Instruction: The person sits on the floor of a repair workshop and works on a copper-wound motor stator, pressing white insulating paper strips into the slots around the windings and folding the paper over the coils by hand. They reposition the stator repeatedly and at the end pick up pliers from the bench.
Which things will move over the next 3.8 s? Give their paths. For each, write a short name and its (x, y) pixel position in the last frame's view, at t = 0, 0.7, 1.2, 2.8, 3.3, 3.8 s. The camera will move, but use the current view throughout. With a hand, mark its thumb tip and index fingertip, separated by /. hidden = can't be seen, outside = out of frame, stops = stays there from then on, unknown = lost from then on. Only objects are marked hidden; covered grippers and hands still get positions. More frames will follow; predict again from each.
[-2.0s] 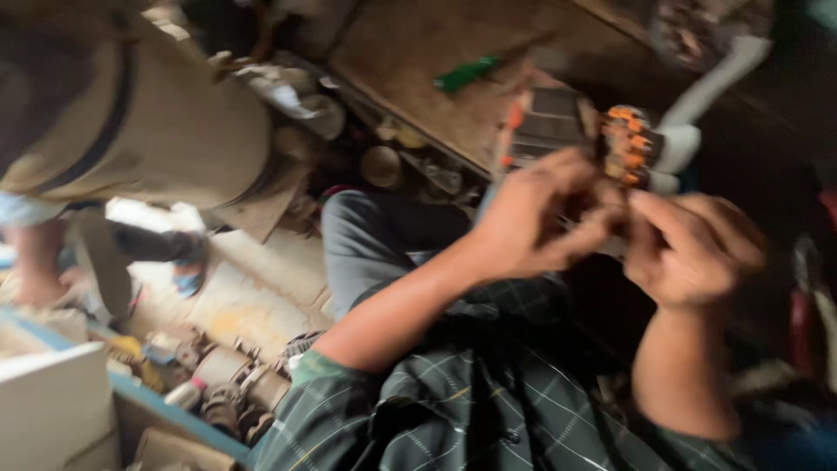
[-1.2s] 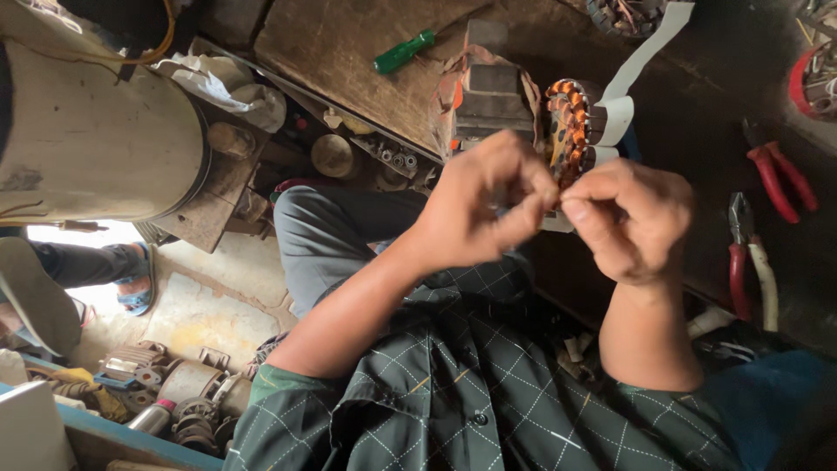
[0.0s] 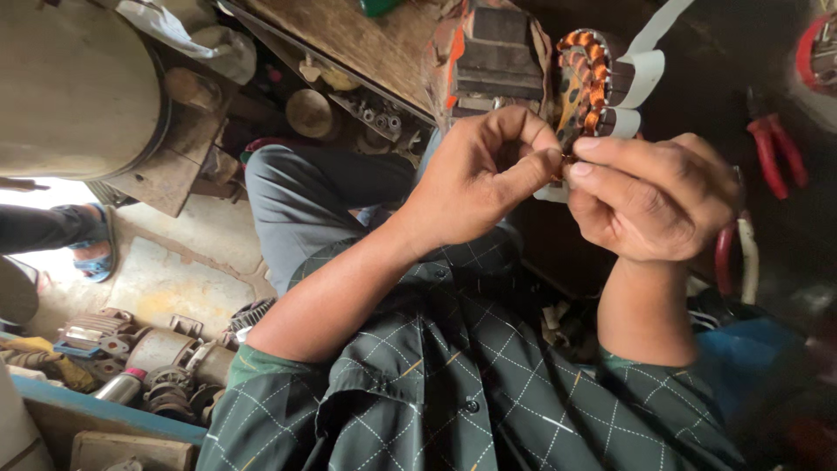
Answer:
left hand: (555, 158)/(550, 162) (553, 185)/(549, 185) (548, 167)/(538, 162) (550, 176)/(545, 139) (548, 182)/(545, 154) (561, 198)/(553, 172)
right hand: (570, 168)/(580, 171) (580, 175)/(605, 161) (584, 165)/(590, 159) unknown

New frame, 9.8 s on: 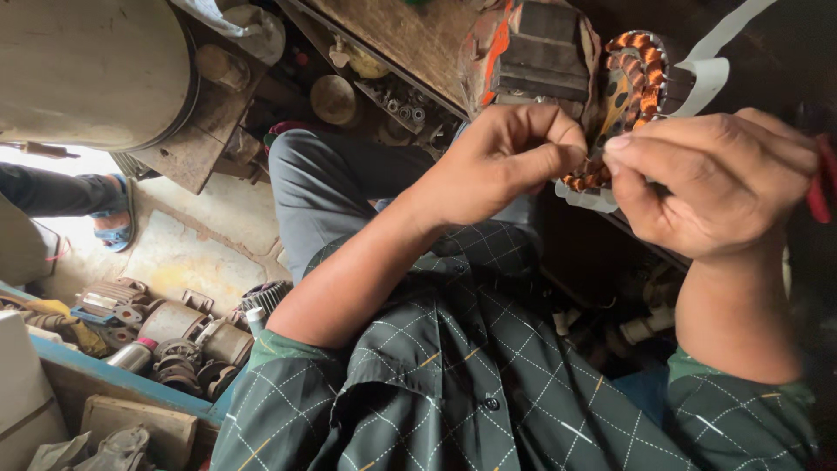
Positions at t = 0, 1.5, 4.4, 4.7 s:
left hand: (577, 156)/(581, 163) (584, 177)/(581, 165) (538, 166)/(544, 144) (475, 161)/(477, 150)

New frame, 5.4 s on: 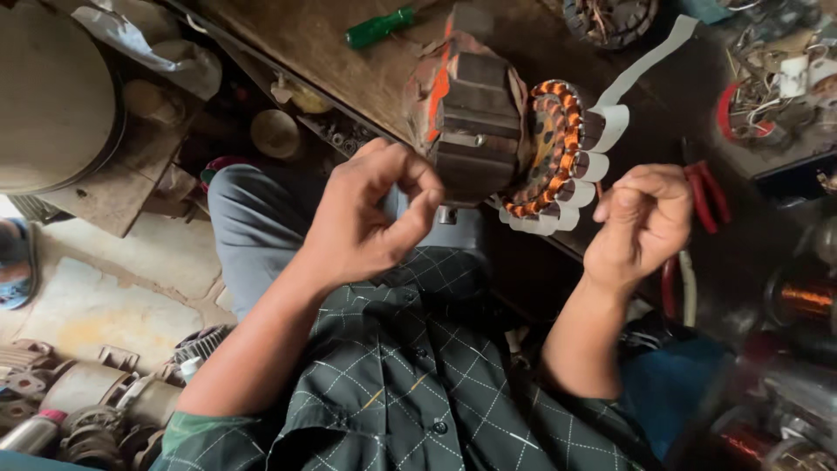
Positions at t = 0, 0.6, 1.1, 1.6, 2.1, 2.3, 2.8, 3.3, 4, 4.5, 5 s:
dark motor housing with orange paint: (471, 120) (471, 120) (471, 120) (471, 120) (473, 128) (474, 125) (448, 118) stops
left hand: (430, 199)/(427, 197) (533, 226)/(532, 208) (536, 219)/(538, 190) (471, 134)/(465, 122) (434, 123)/(427, 114) (426, 126)/(418, 115) (396, 148)/(388, 141) (418, 234)/(412, 224) (436, 239)/(435, 213) (424, 220)/(422, 201) (418, 217)/(417, 199)
right hand: (621, 184)/(627, 179) (606, 197)/(618, 185) (613, 177)/(604, 174) (615, 166)/(608, 160) (608, 170)/(600, 161) (612, 173)/(603, 158) (626, 176)/(630, 165) (455, 221)/(443, 217) (448, 209)/(458, 210) (466, 194)/(466, 187) (463, 190)/(468, 183)

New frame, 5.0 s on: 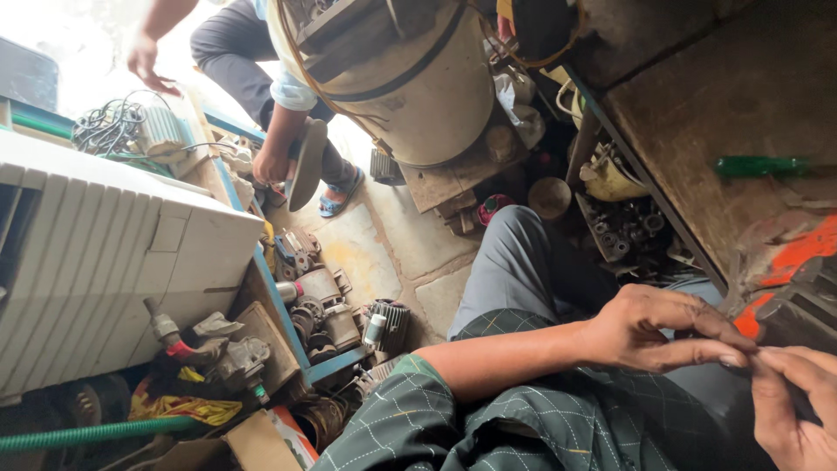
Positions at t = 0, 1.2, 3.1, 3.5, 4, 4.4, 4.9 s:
dark motor housing with orange paint: (798, 288) (798, 288) (798, 288) (798, 288) (798, 288) outside outside
left hand: (723, 361)/(733, 346) (693, 326)/(688, 328) outside outside outside outside outside
right hand: (769, 365)/(785, 362) outside outside outside outside outside outside

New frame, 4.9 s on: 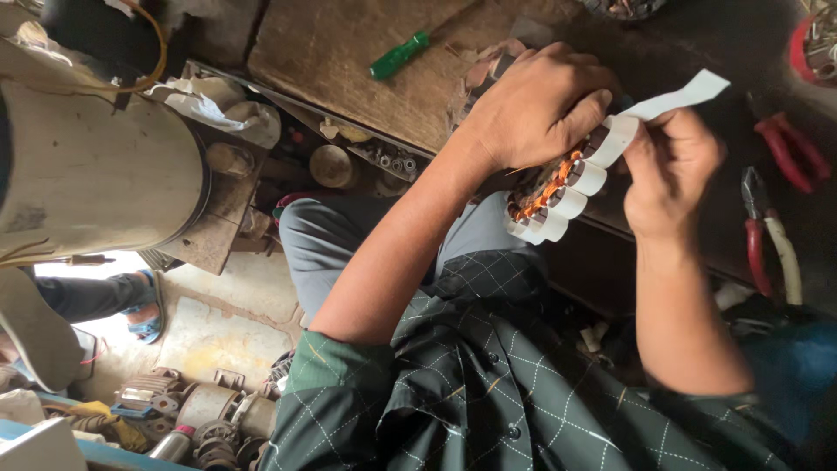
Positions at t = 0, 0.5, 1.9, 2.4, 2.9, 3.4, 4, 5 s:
copper-wound motor stator: (556, 173) (562, 163) (587, 121) (594, 139) (586, 140) stops
white insulating paper strip: (634, 115) (647, 151) (681, 101) (706, 93) (694, 99) (715, 102) (717, 91) (677, 65)
left hand: (603, 103)/(607, 96) (550, 91)/(576, 83) (607, 232)/(609, 89) (596, 170)/(644, 71) (603, 151)/(646, 72) (611, 151)/(648, 121) (613, 159)/(650, 128) (612, 155)/(641, 123)
right hand: (640, 129)/(634, 132) (711, 169)/(718, 127) (666, 126)/(656, 138) (654, 114)/(670, 108) (661, 106)/(670, 103) (687, 125)/(675, 139) (678, 138)/(649, 150) (677, 129)/(653, 150)

